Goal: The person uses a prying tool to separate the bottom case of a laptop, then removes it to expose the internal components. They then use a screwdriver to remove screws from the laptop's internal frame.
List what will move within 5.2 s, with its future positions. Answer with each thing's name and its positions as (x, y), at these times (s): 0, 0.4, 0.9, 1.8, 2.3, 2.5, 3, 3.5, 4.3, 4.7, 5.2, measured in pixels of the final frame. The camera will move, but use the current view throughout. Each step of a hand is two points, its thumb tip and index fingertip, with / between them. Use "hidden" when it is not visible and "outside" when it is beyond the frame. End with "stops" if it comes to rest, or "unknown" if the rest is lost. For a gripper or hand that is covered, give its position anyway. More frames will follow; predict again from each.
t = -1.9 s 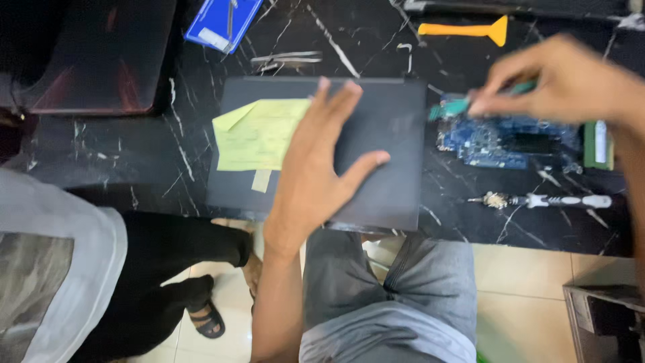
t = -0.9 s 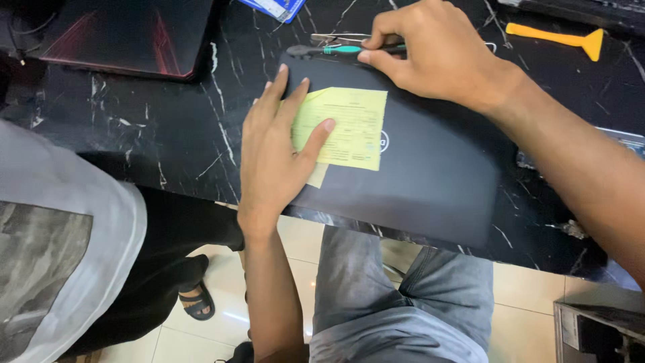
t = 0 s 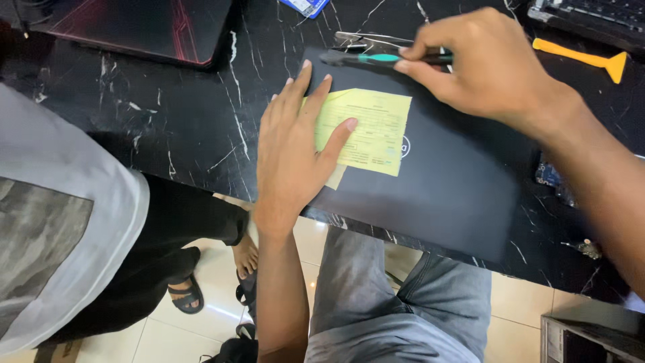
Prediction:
green and black toothbrush: (388, 58) (546, 108) (379, 56) (383, 62) (546, 121) (481, 90) (476, 89) (423, 73) (497, 98) (388, 66) (540, 112)
right hand: (401, 65)/(410, 63) (555, 124)/(566, 121) (392, 65)/(401, 59) (398, 70)/(403, 67) (556, 140)/(568, 135) (493, 107)/(502, 99) (486, 109)/(501, 105) (435, 88)/(439, 81) (509, 118)/(521, 112) (403, 76)/(410, 72) (546, 132)/(561, 132)

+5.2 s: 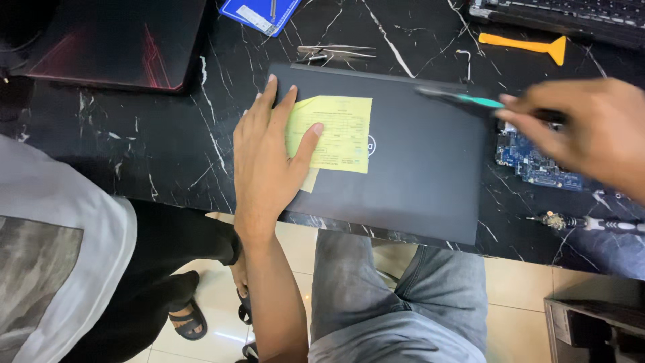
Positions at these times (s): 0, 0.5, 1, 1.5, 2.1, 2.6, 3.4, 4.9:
Dell laptop screen lid with yellow note: (373, 151) (370, 153) (366, 150) (362, 146) (387, 63) (393, 67) (394, 29) (406, 72)
green and black toothbrush: (491, 103) (389, 80) (545, 138) (508, 157) (599, 6) (465, 75) (301, 99) outside
left hand: (318, 126)/(294, 91) (318, 126)/(294, 90) (322, 131)/(291, 89) (296, 94)/(257, 91) (279, 97)/(251, 99) (302, 126)/(268, 144) (295, 123)/(258, 123) (304, 131)/(268, 133)
right hand: (498, 120)/(512, 118) (401, 91)/(414, 89) (541, 167)/(544, 168) (469, 173)/(479, 194) (537, 16)/(550, 55) (459, 110)/(478, 118) (330, 120)/(335, 110) outside

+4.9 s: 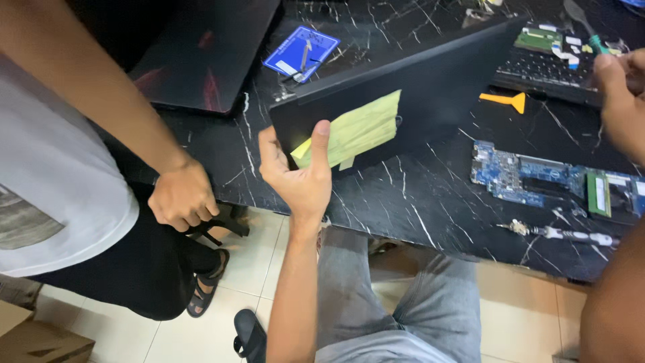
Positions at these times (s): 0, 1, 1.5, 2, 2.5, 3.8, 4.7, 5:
Dell laptop screen lid with yellow note: (395, 103) (421, 128) (384, 176) (367, 166) (361, 169) (352, 185) stops
green and black toothbrush: (599, 46) (543, 141) stops
laptop palmrest frame with keyboard grid: (552, 63) (552, 63) (552, 63) (552, 63) (552, 63) (579, 68) (562, 58) (582, 58)
left hand: (322, 124)/(298, 127) (343, 173)/(316, 172) (280, 186)/(281, 180) (272, 196)/(275, 181) (287, 209)/(274, 181) (495, 96)/(493, 57) (446, 69)/(463, 47) (444, 61)/(459, 34)
right hand: (603, 57)/(602, 76) (617, 87)/(525, 95) (558, 162)/(493, 187) (440, 262)/(450, 171) (431, 245)/(436, 178) (592, 132)/(628, 88) (617, 109)/(639, 93) outside

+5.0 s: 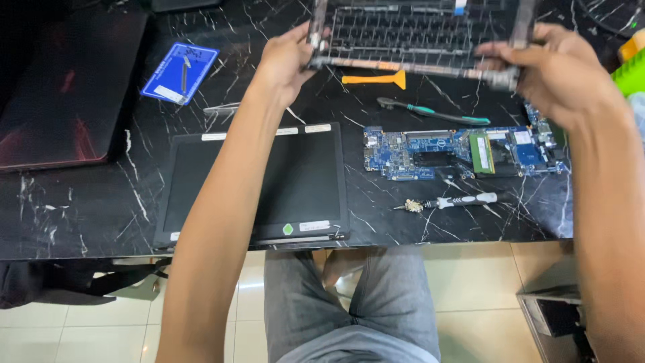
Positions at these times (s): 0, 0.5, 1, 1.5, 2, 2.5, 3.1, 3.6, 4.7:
laptop palmrest frame with keyboard grid: (413, 30) (264, 113) (228, 173) (241, 166) (243, 175) (246, 163) (249, 164) (247, 167) (244, 177)
left hand: (310, 54)/(319, 23) (121, 97)/(148, 68) (117, 183)/(134, 160) (137, 185)/(154, 164) (137, 194)/(153, 171) (134, 199)/(144, 173) (150, 202)/(156, 177) (144, 205)/(149, 182) (143, 230)/(140, 201)
right hand: (500, 51)/(509, 39) (365, 121)/(362, 163) (320, 146)/(319, 175) (332, 135)/(323, 156) (325, 152)/(318, 165) (321, 134)/(324, 140) (322, 141)/(320, 133) (317, 145)/(314, 139) (316, 156)/(334, 165)

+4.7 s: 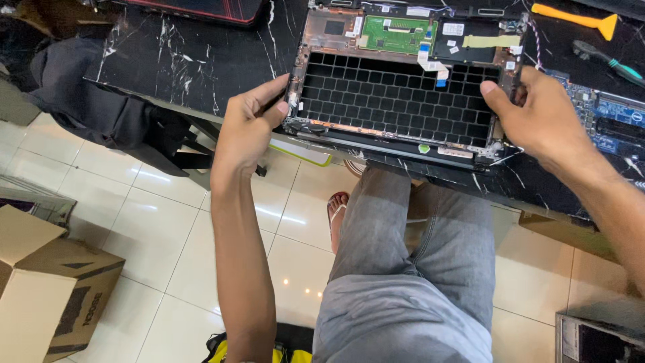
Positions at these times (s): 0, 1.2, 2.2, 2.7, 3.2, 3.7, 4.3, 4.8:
laptop palmrest frame with keyboard grid: (401, 83) (401, 88) (398, 89) (398, 89) (398, 89) (401, 86) (414, 77) (406, 72)
left hand: (286, 105)/(287, 75) (281, 119)/(288, 95) (304, 135)/(268, 105) (311, 142)/(278, 117) (317, 144)/(272, 120) (314, 142)/(276, 116) (281, 96)/(282, 102) (267, 93)/(266, 82)
right hand: (485, 85)/(498, 103) (484, 126)/(498, 83) (507, 168)/(516, 130) (469, 172)/(504, 140) (486, 172)/(498, 151) (477, 178)/(502, 140) (561, 127)/(555, 109) (532, 129)/(525, 100)

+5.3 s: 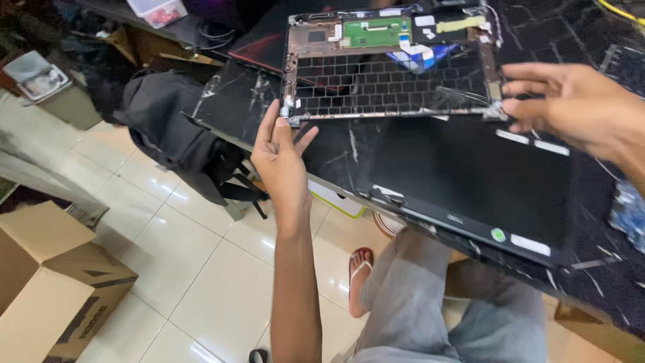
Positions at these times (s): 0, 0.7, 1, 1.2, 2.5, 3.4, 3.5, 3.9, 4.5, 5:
Dell laptop screen lid with yellow note: (469, 184) (469, 184) (469, 184) (469, 184) (536, 342) outside outside outside outside outside
laptop palmrest frame with keyboard grid: (391, 69) (320, 51) (320, 73) (320, 73) (320, 73) (320, 73) (320, 73) (320, 73) (320, 73) (328, 103)
left hand: (279, 121)/(275, 100) (245, 97)/(240, 88) (285, 127)/(257, 109) (361, 169)/(351, 148) outside outside outside outside outside/(475, 345) (311, 98)/(295, 97)
right hand: (505, 113)/(503, 74) (406, 64)/(399, 45) (443, 64)/(438, 48) (552, 90)/(545, 75) outside outside outside outside outside (408, 116)/(403, 109)

